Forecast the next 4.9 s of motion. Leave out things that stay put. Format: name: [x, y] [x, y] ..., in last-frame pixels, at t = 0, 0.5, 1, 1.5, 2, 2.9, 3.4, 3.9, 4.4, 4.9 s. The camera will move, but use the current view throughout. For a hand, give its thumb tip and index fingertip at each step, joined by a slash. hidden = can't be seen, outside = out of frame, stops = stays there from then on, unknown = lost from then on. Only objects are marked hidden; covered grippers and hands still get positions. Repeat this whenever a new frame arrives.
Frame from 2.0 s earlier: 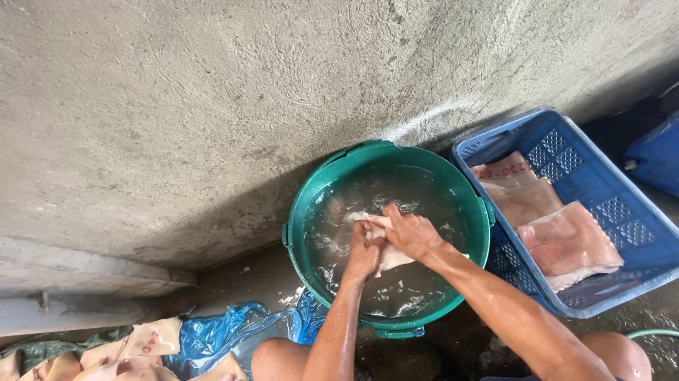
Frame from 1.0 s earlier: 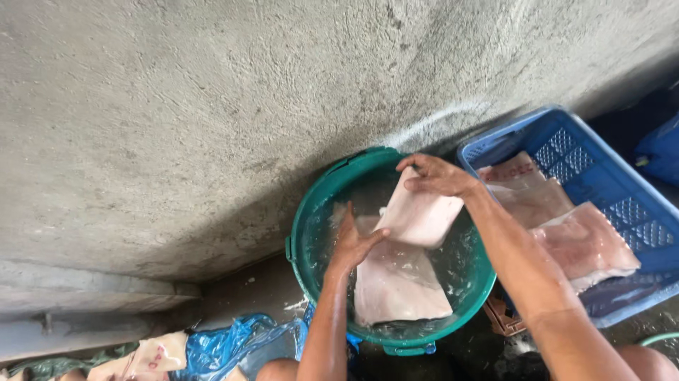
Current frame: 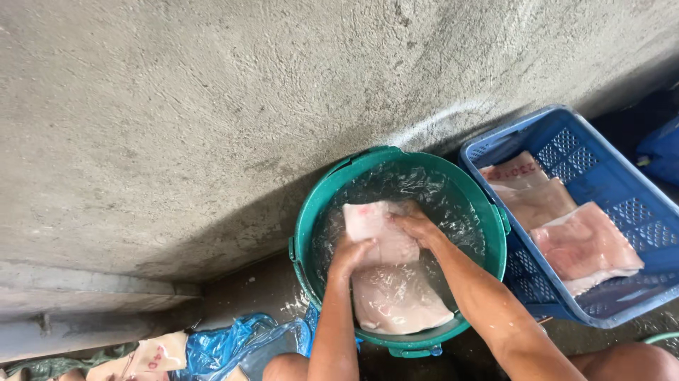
pale slab of pork skin: [390, 267] [390, 277] [389, 260] [391, 268] [396, 252] [401, 237] [379, 236] [364, 234] [390, 224] [385, 252]
left hand: [378, 236]/[371, 226] [352, 228]/[364, 230] [350, 222]/[356, 218] [347, 220]/[351, 219] [362, 223]/[363, 228] [363, 222]/[363, 223] [364, 220]/[367, 217] [363, 226]/[370, 234] [357, 217]/[365, 210] [357, 217]/[380, 214]
right hand: [386, 217]/[380, 210] [365, 248]/[366, 229] [388, 205]/[394, 189] [361, 242]/[355, 222] [396, 199]/[395, 189] [364, 248]/[364, 231] [360, 264]/[363, 230] [370, 281]/[367, 232] [406, 237]/[407, 230] [391, 250]/[382, 216]

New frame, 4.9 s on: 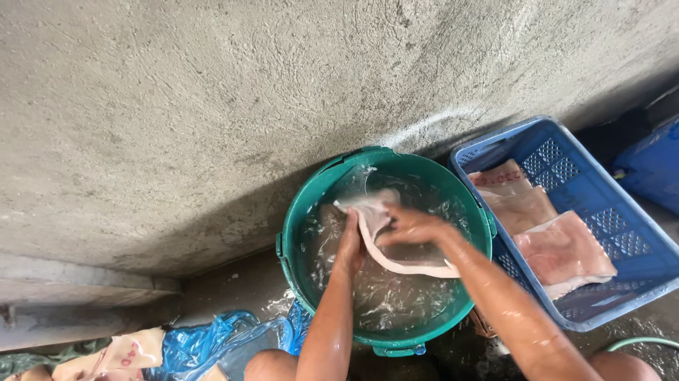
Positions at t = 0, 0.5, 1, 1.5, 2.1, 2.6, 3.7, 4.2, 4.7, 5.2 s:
pale slab of pork skin: [377, 246] [377, 227] [397, 236] [398, 269] [408, 234] [390, 247] [377, 237] [381, 267] [386, 248] [404, 235]
left hand: [350, 210]/[372, 209] [338, 204]/[340, 202] [370, 224]/[369, 228] [387, 235]/[377, 247] [382, 233]/[378, 228] [398, 256]/[394, 241] [355, 228]/[355, 230] [346, 224]/[354, 231] [363, 223]/[373, 219] [361, 214]/[359, 219]
right hand: [383, 243]/[374, 210] [378, 224]/[367, 205] [414, 208]/[412, 206] [394, 230]/[386, 218] [431, 187]/[436, 175] [386, 227]/[404, 199] [387, 179]/[397, 170] [375, 238]/[382, 227] [379, 237]/[379, 218] [419, 199]/[413, 185]

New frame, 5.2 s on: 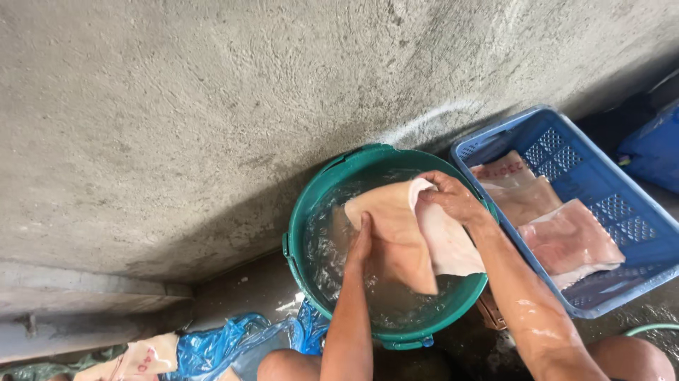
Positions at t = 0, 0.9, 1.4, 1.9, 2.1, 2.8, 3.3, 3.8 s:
pale slab of pork skin: [410, 233] [381, 241] [388, 228] [439, 195] [469, 192] [626, 174] [531, 186] [511, 183]
left hand: [365, 212]/[364, 217] [367, 227]/[346, 212] [387, 224]/[375, 200] [417, 226]/[405, 196] [436, 217]/[429, 192] [562, 189]/[563, 170] [494, 196]/[484, 184] [509, 208]/[501, 170]
right hand: [423, 196]/[417, 182] [378, 223]/[398, 195] [406, 223]/[397, 200] [472, 190]/[464, 169] [516, 186]/[503, 156] outside [570, 169]/[579, 157] [527, 199]/[538, 180]

